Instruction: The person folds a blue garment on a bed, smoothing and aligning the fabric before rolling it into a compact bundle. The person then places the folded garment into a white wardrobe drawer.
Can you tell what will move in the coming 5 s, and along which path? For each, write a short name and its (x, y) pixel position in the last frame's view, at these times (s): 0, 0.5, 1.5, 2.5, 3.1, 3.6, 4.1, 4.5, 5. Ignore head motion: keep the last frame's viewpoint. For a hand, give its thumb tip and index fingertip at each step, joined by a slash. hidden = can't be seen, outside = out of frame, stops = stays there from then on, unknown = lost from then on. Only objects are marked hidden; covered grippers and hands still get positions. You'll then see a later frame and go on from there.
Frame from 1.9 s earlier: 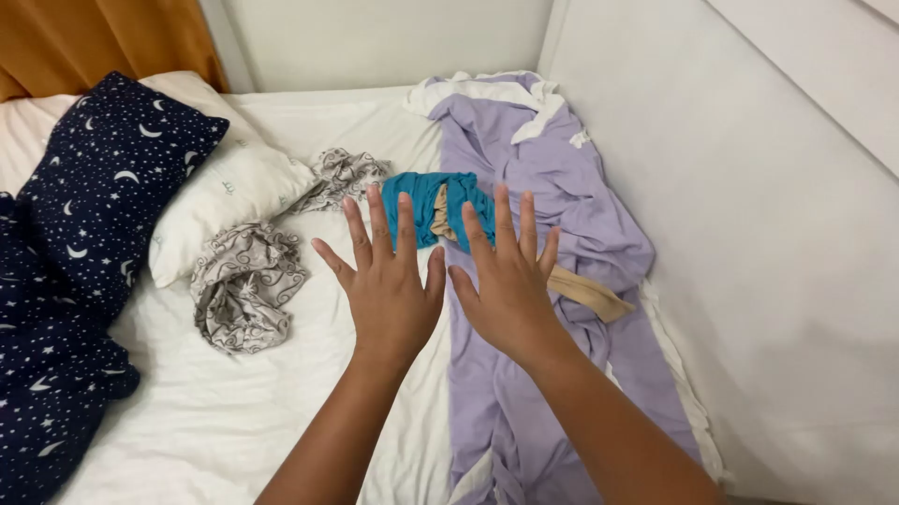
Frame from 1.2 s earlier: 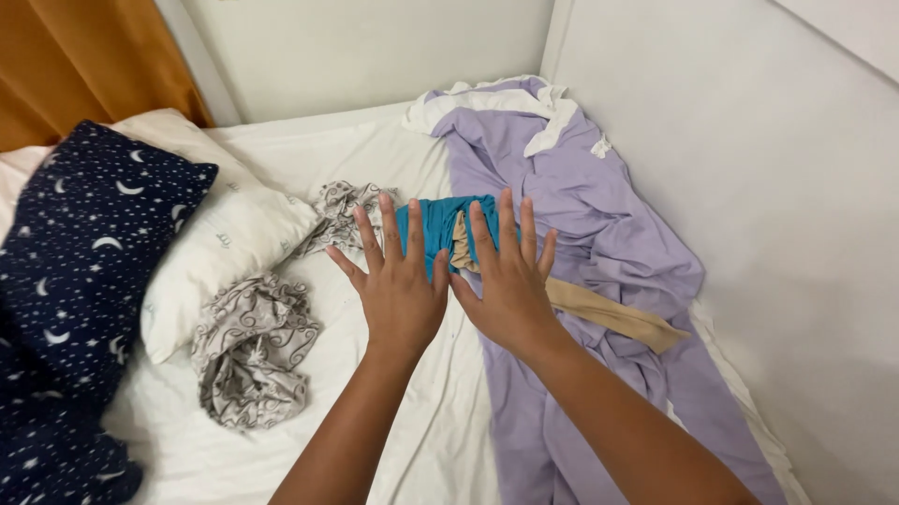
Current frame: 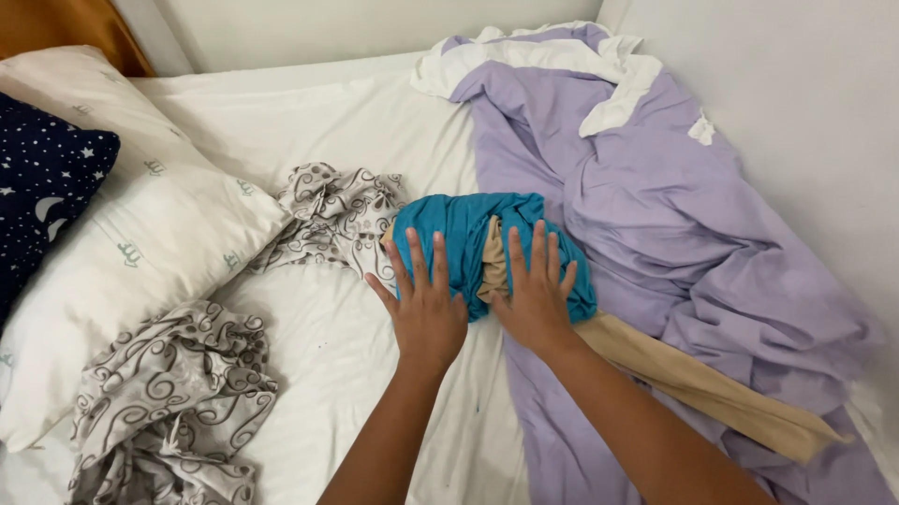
blue garment: (471, 245) (471, 245) (474, 250) (473, 349) outside (372, 469) (389, 312) (281, 286) (233, 348)
left hand: (457, 298)/(434, 235) (447, 304)/(437, 241) (468, 324)/(466, 255) (460, 412)/(438, 304) (339, 438)/(364, 403) outside/(211, 410) (249, 321)/(250, 321) (155, 315)/(129, 301) (189, 373)/(141, 374)
right hand: (492, 297)/(514, 227) (492, 287)/(515, 224) (523, 283)/(525, 262) (541, 319)/(521, 319) outside (393, 451)/(418, 373) (412, 356)/(432, 294) (323, 333)/(335, 305) (267, 380)/(304, 308)

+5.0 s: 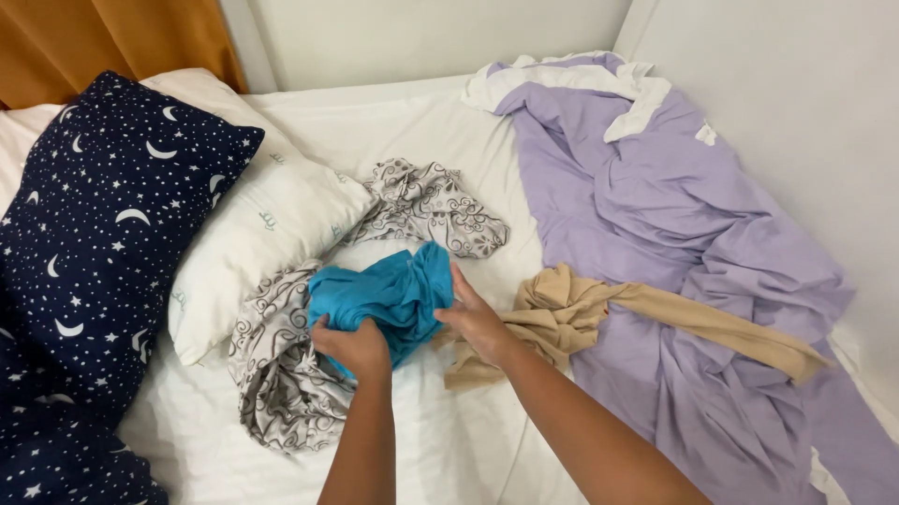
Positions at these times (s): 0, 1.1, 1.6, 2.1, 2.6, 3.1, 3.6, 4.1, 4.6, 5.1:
blue garment: (384, 302) (402, 307) (402, 307) (402, 307) (402, 307) (402, 307) (407, 316) (452, 330) (563, 352) (596, 393)
beige garment: (555, 316) (555, 316) (593, 286) (575, 193) (537, 164) (535, 196) stops
left hand: (359, 316)/(324, 316) (542, 291)/(521, 243) (544, 287)/(530, 237) (550, 232)/(534, 198) (532, 227)/(519, 192) (514, 278)/(481, 233) (465, 319)/(443, 298) (498, 313)/(487, 302) (539, 348)/(535, 309) (560, 328)/(555, 309)
right hand: (437, 313)/(452, 265) (547, 350)/(555, 271) (559, 319)/(554, 284) (572, 211)/(579, 184) (544, 197)/(551, 146) (524, 235)/(537, 188) (511, 275)/(517, 227) (512, 325)/(517, 258) (575, 318)/(567, 256) (630, 267)/(621, 245)

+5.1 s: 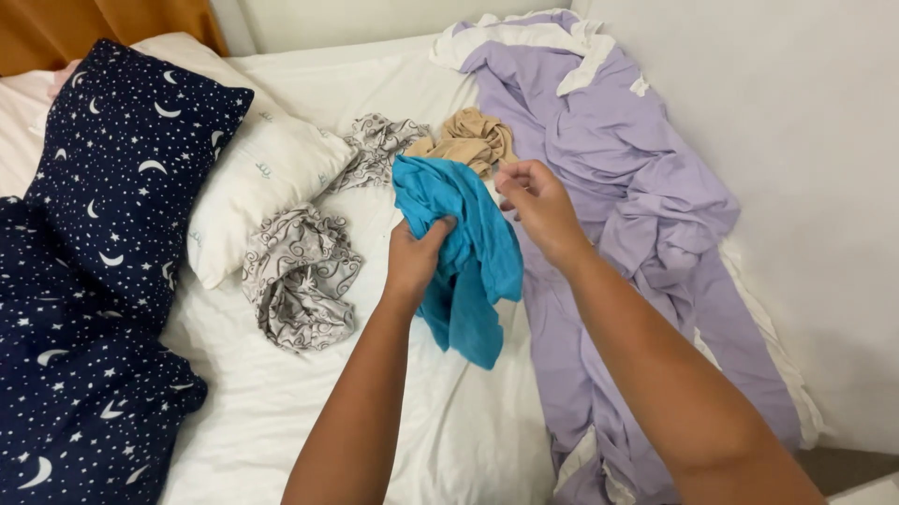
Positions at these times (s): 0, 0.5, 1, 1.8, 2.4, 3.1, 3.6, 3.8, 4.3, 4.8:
blue garment: (464, 252) (478, 219) (487, 228) (478, 202) (479, 264) (477, 249) (478, 259) (479, 261) (479, 271) (482, 256)
left hand: (452, 222)/(453, 213) (399, 171)/(421, 203) (490, 215)/(447, 174) (389, 114)/(385, 105) (484, 167)/(496, 153) (472, 227)/(456, 217) (479, 240)/(468, 239) (467, 214)/(463, 217) (493, 211)/(494, 194) (456, 209)/(455, 192)
right hand: (500, 183)/(502, 171) (551, 152)/(541, 150) (528, 125)/(515, 118) (587, 109)/(592, 98) (480, 219)/(481, 197) (522, 162)/(503, 149) (521, 187)/(503, 174) (515, 199)/(505, 183) (483, 235)/(475, 194) (496, 181)/(498, 173)

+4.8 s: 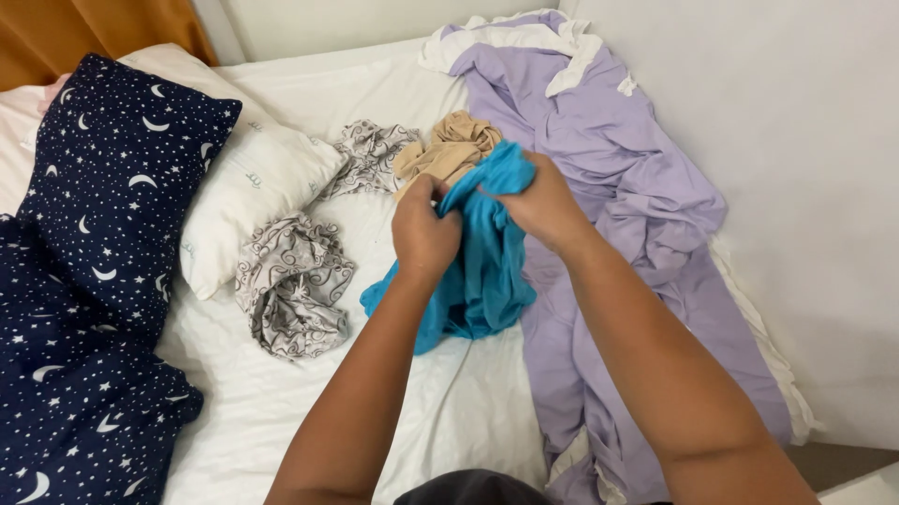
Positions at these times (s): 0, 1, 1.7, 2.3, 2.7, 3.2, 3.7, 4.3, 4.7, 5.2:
blue garment: (471, 264) (478, 243) (471, 258) (467, 257) (468, 261) (454, 259) (453, 267) (442, 258) (447, 232) (462, 162)
left hand: (446, 214)/(444, 198) (400, 222)/(405, 236) (419, 192)/(407, 193) (431, 202)/(419, 216) (432, 208)/(432, 255) (397, 173)/(380, 166) (362, 253)/(358, 245) (348, 172)/(376, 196) (373, 157)/(381, 157) (420, 193)/(361, 138)
right hand: (483, 187)/(485, 178) (547, 128)/(546, 104) (486, 212)/(482, 194) (486, 215)/(483, 200) (483, 211)/(479, 200) (481, 212)/(482, 206) (501, 174)/(509, 162) (527, 214)/(528, 195) (530, 176)/(524, 188) (542, 73)/(495, 48)

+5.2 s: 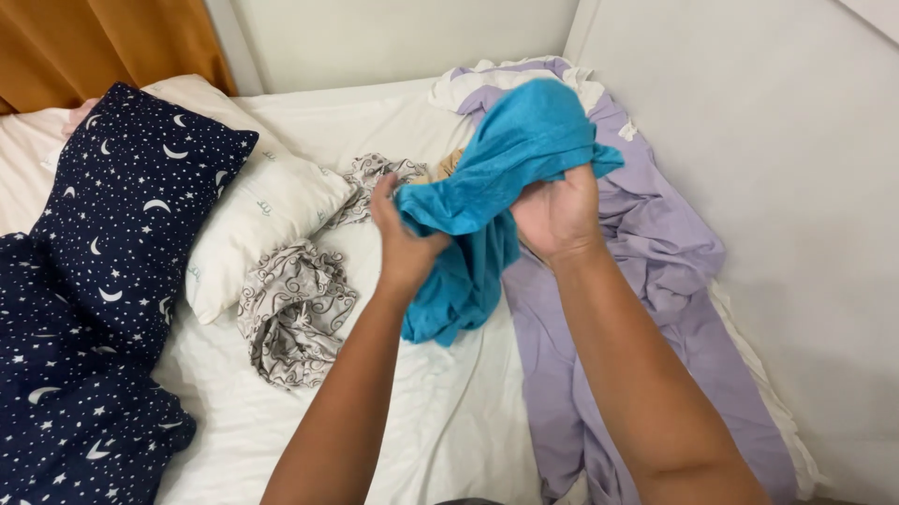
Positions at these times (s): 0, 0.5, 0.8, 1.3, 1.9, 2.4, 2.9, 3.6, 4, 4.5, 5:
blue garment: (485, 203) (500, 196) (495, 202) (484, 142) (452, 161) (455, 204) (452, 245) (452, 301) (454, 292) (415, 297) (422, 327)
left hand: (440, 230)/(387, 177) (417, 221)/(404, 221) (412, 177)/(430, 192) (412, 73)/(438, 77) (379, 149)/(365, 134) (371, 206)/(367, 200) (373, 280)/(371, 272) (377, 395)/(384, 387) (359, 373)/(348, 371) (300, 328)/(289, 307) (327, 416)/(332, 413)
right hand: (567, 127)/(523, 102) (618, 133)/(590, 108) (597, 139)/(572, 126) (593, 78)/(573, 62) (526, 126)/(503, 122) (530, 195)/(520, 200) (536, 268)/(543, 257) (535, 370)/(532, 361) (522, 360)/(526, 352) (488, 356)/(492, 342) (511, 402)/(502, 380)

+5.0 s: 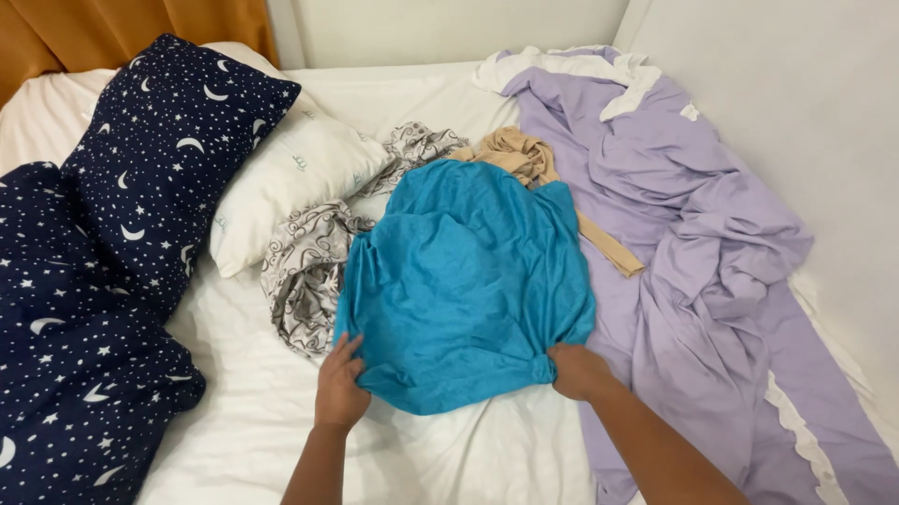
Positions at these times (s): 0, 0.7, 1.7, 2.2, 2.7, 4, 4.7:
blue garment: (464, 288) (480, 311) (464, 258) (463, 261) (480, 262) (503, 271) (502, 272)
left hand: (355, 376)/(361, 373) (356, 392)/(355, 396) (380, 294)/(360, 266) (439, 328)/(453, 307) (429, 339)/(437, 318) (581, 376)/(579, 292) (583, 377)/(577, 293)
right hand: (560, 377)/(549, 354) (602, 438)/(610, 420) (566, 262)/(574, 230) (590, 306)/(591, 300) (641, 262)/(646, 261) (625, 330)/(633, 293) (651, 308)/(650, 311)

